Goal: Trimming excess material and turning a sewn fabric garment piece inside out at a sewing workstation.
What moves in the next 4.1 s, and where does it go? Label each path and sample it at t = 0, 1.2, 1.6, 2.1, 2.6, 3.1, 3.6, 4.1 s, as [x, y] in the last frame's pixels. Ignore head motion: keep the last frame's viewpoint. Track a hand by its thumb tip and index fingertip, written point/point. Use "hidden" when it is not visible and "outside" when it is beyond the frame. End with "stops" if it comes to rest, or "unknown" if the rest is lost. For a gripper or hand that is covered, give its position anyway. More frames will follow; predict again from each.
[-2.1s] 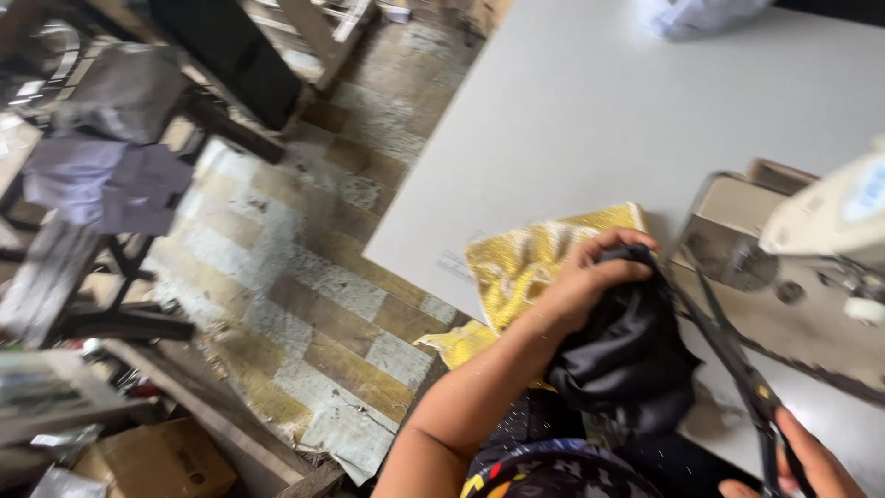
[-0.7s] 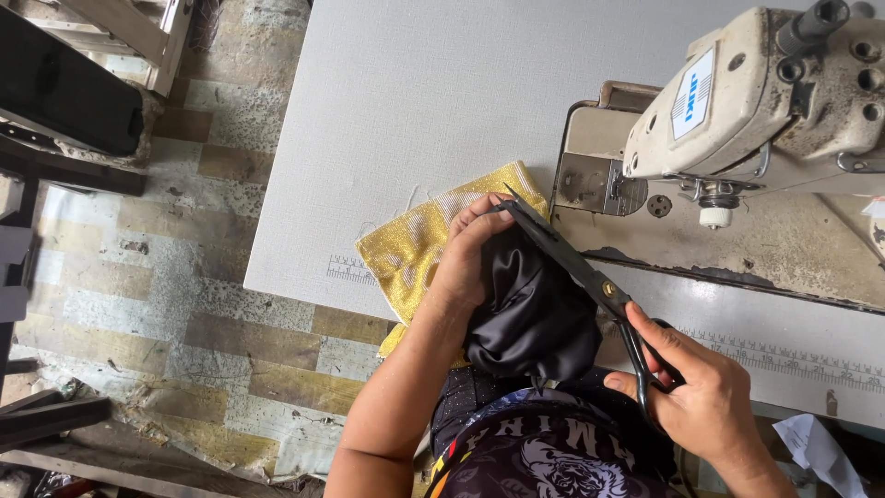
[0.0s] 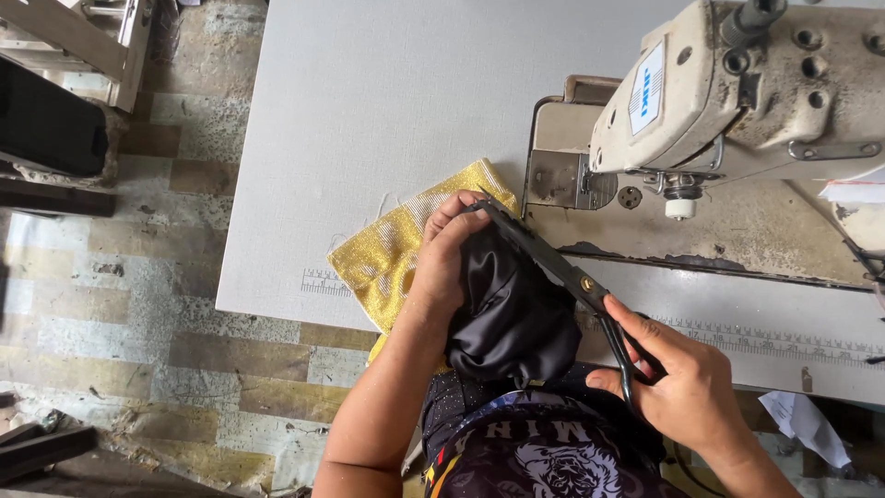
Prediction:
large black tailor's scissors: [588, 286] [660, 338] [598, 316] [576, 301] [566, 304] [705, 321] [724, 263] [724, 263]
black satin and gold garment: [477, 281] [482, 298] [484, 295] [480, 290] [477, 288] [474, 302] [443, 328] [369, 371]
left hand: [486, 215]/[483, 209] [495, 215]/[495, 213] [480, 210]/[480, 208] [471, 209]/[472, 210] [470, 212]/[470, 199] [486, 216]/[487, 208] [551, 285]/[548, 262] [392, 251]/[401, 179]
right hand: [591, 378]/[611, 303] [661, 431]/[691, 348] [597, 399]/[623, 326] [571, 384]/[599, 313] [563, 382]/[592, 312] [671, 374]/[682, 321] [682, 310]/[668, 273] [424, 316]/[415, 332]

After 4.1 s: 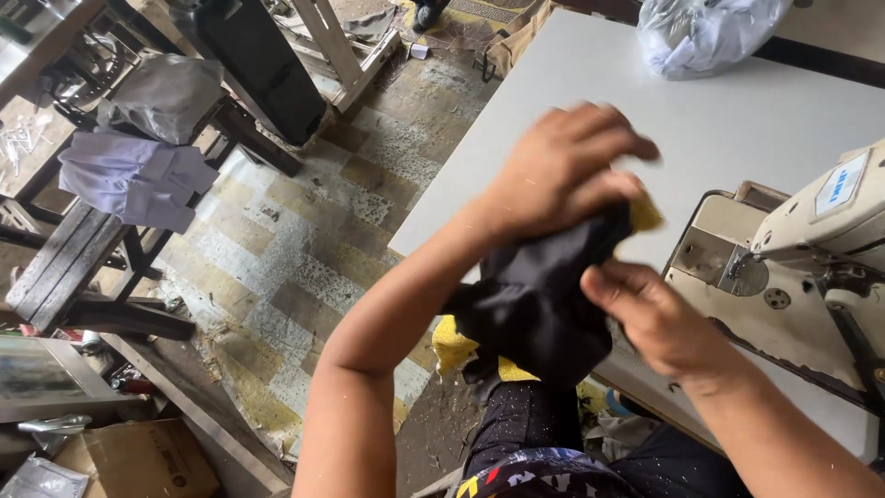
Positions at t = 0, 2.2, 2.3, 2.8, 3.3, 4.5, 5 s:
black satin and gold garment: [539, 293] [555, 175] [554, 229] [561, 255] [560, 251] [503, 259] [539, 253]
left hand: [633, 189]/[642, 160] [502, 24]/[473, 23] [503, 148]/[481, 72] [502, 251]/[494, 205] [496, 258]/[494, 201] [443, 218]/[446, 197] unknown
right hand: [590, 278]/[569, 294] [670, 74]/outside [648, 174]/[675, 96] [615, 289]/[625, 263] [634, 271]/[633, 268] [591, 223]/[590, 202] unknown

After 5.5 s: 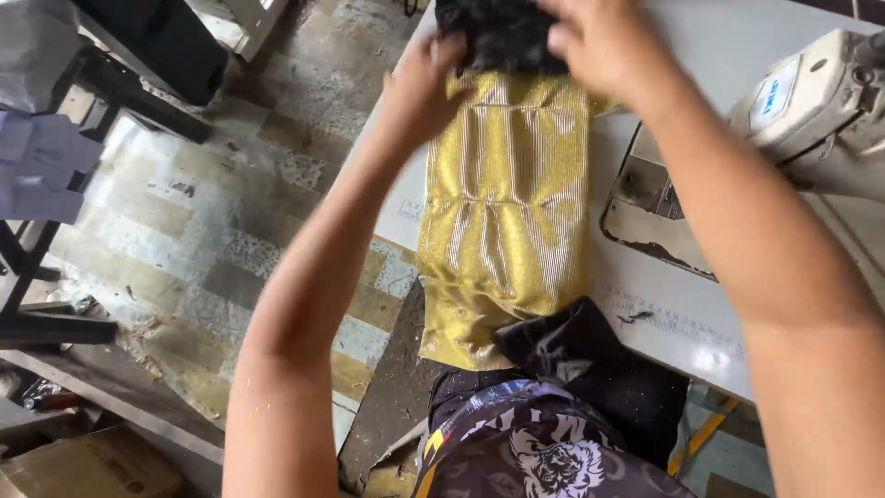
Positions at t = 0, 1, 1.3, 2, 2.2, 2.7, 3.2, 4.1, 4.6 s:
black satin and gold garment: [509, 194] [511, 178] [496, 188] [505, 187] [509, 181] [498, 171] [499, 161] [510, 159] [519, 164]
left hand: [473, 88]/[463, 31] [443, 174]/[449, 170] [493, 337]/[480, 316] [393, 191]/[394, 186] [427, 205]/[415, 161] [477, 213]/[483, 187] [513, 256]/[512, 174] [637, 265]/[621, 242] [622, 248]/[602, 258]

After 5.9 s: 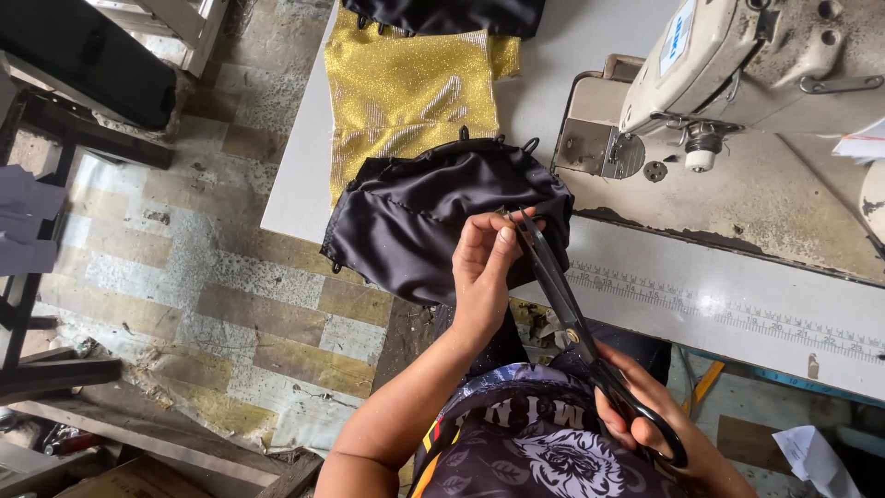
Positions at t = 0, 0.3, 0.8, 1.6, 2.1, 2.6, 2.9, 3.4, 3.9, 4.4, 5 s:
large black tailor's scissors: [574, 329] [574, 316] [778, 256] [695, 222] stops
black satin and gold garment: [436, 159] [437, 160] [443, 171] [402, 158] [402, 146] [398, 163] [372, 159] [415, 160] [457, 181] [497, 193] [500, 184]
left hand: [508, 232]/[511, 233] [524, 246]/[525, 247] [380, 178]/[367, 134] [348, 189]/[342, 138] [332, 259]/[349, 274] [328, 307]/[344, 310] [315, 237]/[300, 229] [342, 223]/[309, 216] [393, 275]/[373, 224] [452, 303]/[437, 260] [439, 231]/[434, 221]
right hand: [635, 413]/[587, 339] [616, 404]/[597, 331] [756, 333]/[790, 315] [349, 110]/[350, 106] [364, 116]/[372, 109] [314, 156]/[323, 137] [394, 203]/[395, 198] [462, 237]/[464, 220] [525, 225]/[530, 185] [569, 240]/[587, 217] [565, 241]/[591, 235]

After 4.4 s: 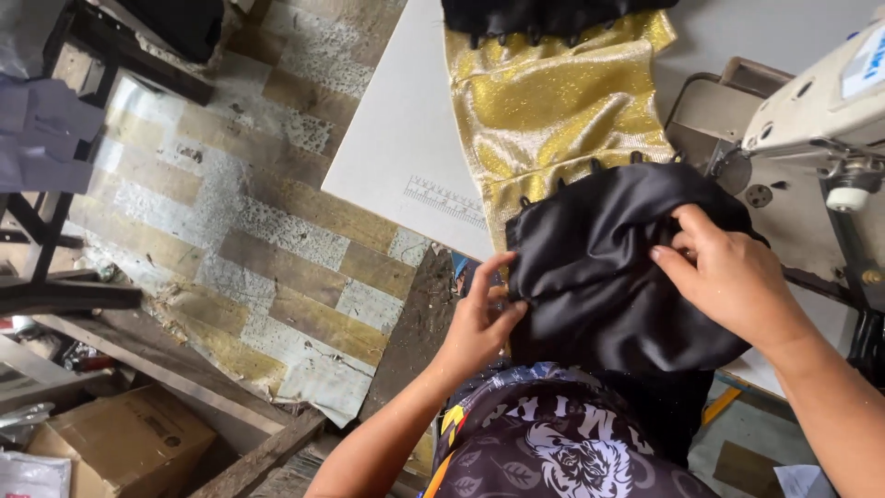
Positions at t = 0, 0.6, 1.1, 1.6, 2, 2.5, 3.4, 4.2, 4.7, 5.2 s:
black satin and gold garment: [588, 194] [587, 184] [593, 174] [579, 156] [571, 168] [569, 172] [570, 157] [544, 165] [541, 153] [538, 159]
left hand: [521, 304]/[511, 255] [522, 226]/[519, 215] [609, 279]/[616, 202] [438, 202]/[427, 196] [466, 266]/[461, 287] [472, 277]/[472, 282] [483, 289]/[486, 284] [443, 311]/[446, 301] [547, 255]/[537, 189] [575, 287]/[576, 204]
right hand: [655, 256]/[680, 234] [650, 256]/[680, 254] [645, 252]/[655, 222] [595, 192]/[587, 171] [484, 174]/[468, 139] [474, 140]/[466, 124] [458, 165]/[457, 142] [527, 286]/[497, 236] [648, 235]/[643, 209] [645, 271]/[656, 241]

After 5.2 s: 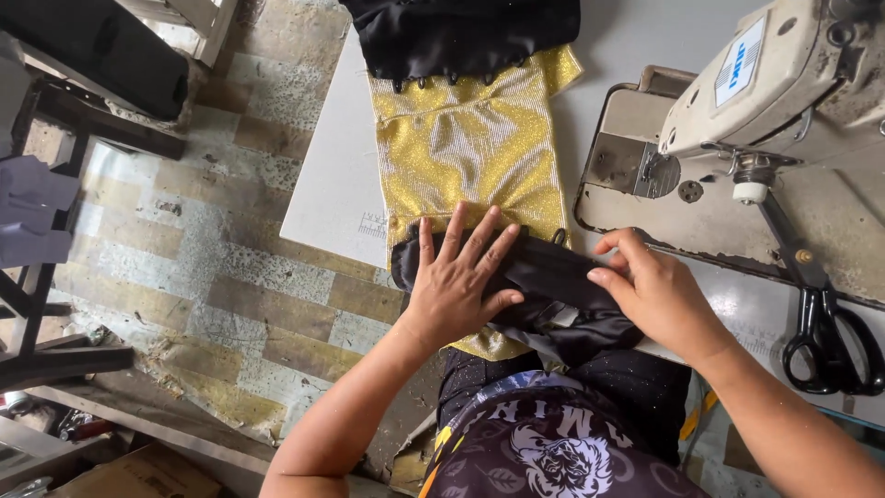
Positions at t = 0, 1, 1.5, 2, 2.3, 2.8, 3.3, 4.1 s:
black satin and gold garment: [477, 187] [480, 184] [472, 182] [474, 164] [413, 135] [416, 129] [412, 146] [445, 126]
left hand: [527, 304]/[516, 226] [567, 321]/[584, 248] [501, 288]/[484, 222] [539, 191]/[516, 126] [447, 196]/[440, 137] [445, 208]/[443, 144] [448, 201]/[421, 117] [448, 235]/[458, 160]
right hand: [594, 279]/[599, 250] [574, 305]/[576, 301] [531, 296]/[513, 234] [562, 75]/[548, 50] [548, 65]/[552, 10] [592, 8]/outside [506, 58]/[493, 21] outside

